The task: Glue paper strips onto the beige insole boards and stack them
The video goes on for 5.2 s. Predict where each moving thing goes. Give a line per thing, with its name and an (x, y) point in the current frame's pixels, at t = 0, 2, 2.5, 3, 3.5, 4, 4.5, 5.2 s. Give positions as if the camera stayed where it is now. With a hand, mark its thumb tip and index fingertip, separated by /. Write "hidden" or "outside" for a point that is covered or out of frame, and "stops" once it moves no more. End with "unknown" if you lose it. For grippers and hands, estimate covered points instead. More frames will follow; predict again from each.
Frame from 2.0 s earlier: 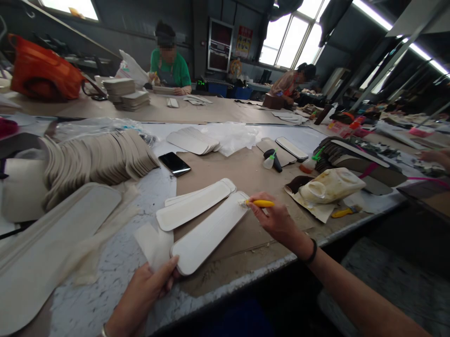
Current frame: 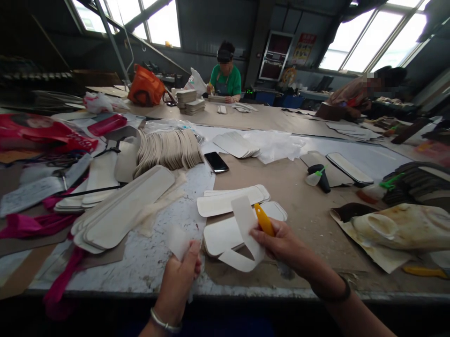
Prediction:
yellow-handled glue brush: (268, 229) hidden (225, 222) (232, 226) (279, 214) (276, 212) (275, 212) (278, 208)
beige insole board: (238, 231) (210, 222) (225, 222) (232, 223) (240, 224) (241, 222) stops
translucent white paper strip: (246, 234) (211, 229) (243, 239) (243, 238) (238, 231) stops
translucent white paper strip: (179, 243) (187, 222) (183, 222) (184, 220) (188, 222) stops
left hand: (202, 239)/(202, 246) (207, 243)/(209, 229) (208, 232)/(207, 240) (210, 232)/(205, 239) (215, 233)/(203, 246) (216, 230)/(203, 248) (215, 232)/(201, 252) (216, 233)/(204, 250)

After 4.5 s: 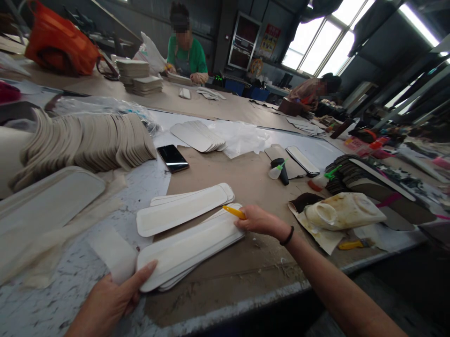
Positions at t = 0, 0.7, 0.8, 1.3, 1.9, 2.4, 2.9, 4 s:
yellow-handled glue brush: (238, 214) (241, 210) (247, 208) (255, 215) (247, 241) (253, 239) (251, 234) (244, 254)
beige insole board: (191, 247) (193, 246) (194, 247) (193, 244) (172, 262) (177, 265) (183, 254) (158, 263)
translucent white paper strip: (191, 248) (193, 247) (194, 248) (193, 245) (172, 264) (177, 266) (183, 255) (158, 265)
translucent white paper strip: (115, 254) (115, 254) (114, 255) (100, 268) (55, 302) (66, 289) hidden outside
left hand: (159, 259)/(136, 292) (161, 259)/(142, 287) (161, 260)/(145, 286) (142, 271)/(122, 302) (104, 287)/(120, 269) (110, 290)/(109, 301) unknown
right hand: (236, 222)/(239, 224) (237, 220)/(242, 222) (242, 213)/(244, 217) (242, 216)/(242, 218) (225, 232)/(237, 239) (234, 233)/(244, 240) (234, 227)/(243, 235) (220, 244)/(229, 250)

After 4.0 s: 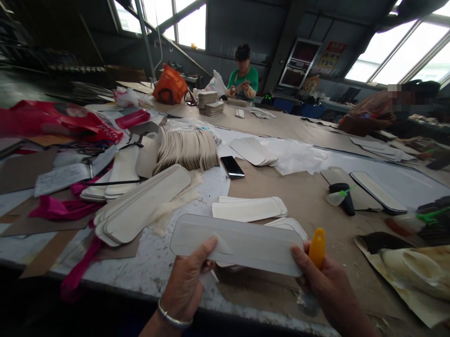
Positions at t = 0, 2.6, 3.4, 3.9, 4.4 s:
yellow-handled glue brush: (314, 263) (299, 231) (262, 243) (317, 235) (269, 269)
beige insole board: (238, 244) (245, 212) stops
beige insole board: (281, 227) hidden (254, 247) (247, 250) (246, 248)
translucent white paper strip: (238, 246) (245, 212) stops
translucent white paper strip: (209, 281) hidden (200, 237) stops
right hand: (292, 246)/(294, 258) (308, 214)/(288, 225) (256, 233)/(258, 240) (307, 226)/(307, 231) (257, 262)/(258, 263)

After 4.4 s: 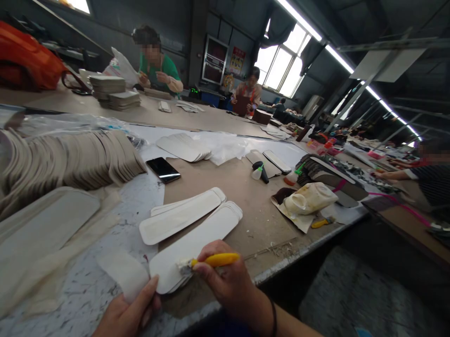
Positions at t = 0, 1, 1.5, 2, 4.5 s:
yellow-handled glue brush: (209, 262) (214, 236) (236, 217) (199, 269) (248, 227)
translucent white paper strip: (127, 272) (133, 265) (136, 268) hidden (241, 262)
left hand: (164, 273)/(156, 312) (163, 270)/(155, 303) (164, 273)/(153, 308) unknown
right hand: (196, 263)/(198, 263) (204, 233)/(207, 238) (231, 213)/(232, 217) (189, 268)/(190, 269) (234, 233)/(242, 241)

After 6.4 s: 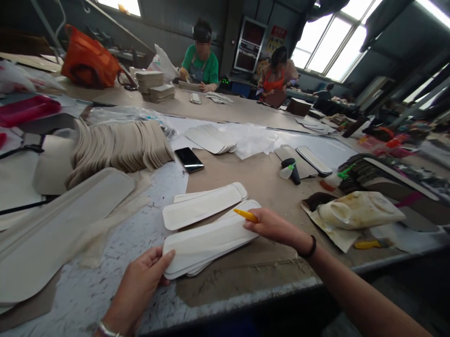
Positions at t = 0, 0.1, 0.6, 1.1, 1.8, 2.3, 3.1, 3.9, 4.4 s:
yellow-handled glue brush: (249, 217) (252, 215) (248, 217) (261, 221) (275, 222) (267, 228) (272, 227) (276, 228) (278, 228)
beige insole board: (211, 240) (211, 242) (212, 242) (211, 244) (214, 241) (192, 253) (198, 244) (213, 233) (213, 235)
translucent white paper strip: (211, 242) (211, 243) (210, 244) (211, 245) (215, 241) (194, 252) (196, 243) (213, 233) (212, 235)
left hand: (180, 248)/(177, 252) (180, 248)/(177, 251) (177, 248)/(170, 241) unknown
right hand: (244, 225)/(246, 228) (249, 222)/(250, 223) (247, 224)/(250, 221) (261, 222)/(261, 225) (256, 214)/(264, 221) (245, 219)/(254, 228) (250, 218)/(256, 225) (256, 215)/(262, 223) (258, 214)/(262, 223)

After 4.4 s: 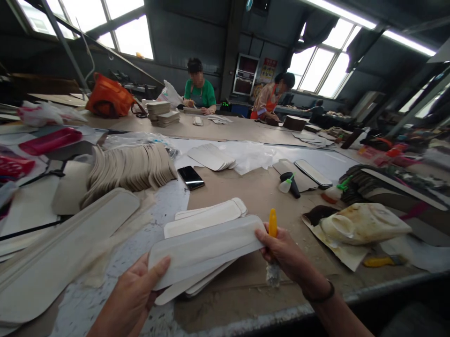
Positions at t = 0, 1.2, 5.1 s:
yellow-handled glue brush: (273, 243) (261, 220) (377, 247)
beige insole board: (208, 250) (206, 231) (204, 222)
beige insole board: (193, 280) (193, 280) (223, 262)
translucent white paper strip: (208, 251) (206, 231) (204, 222)
left hand: (174, 252)/(171, 239) (173, 232)/(178, 227) (187, 274)/(185, 274)
right hand: (252, 229)/(258, 238) (243, 206)/(251, 214) (361, 229)/(363, 244)

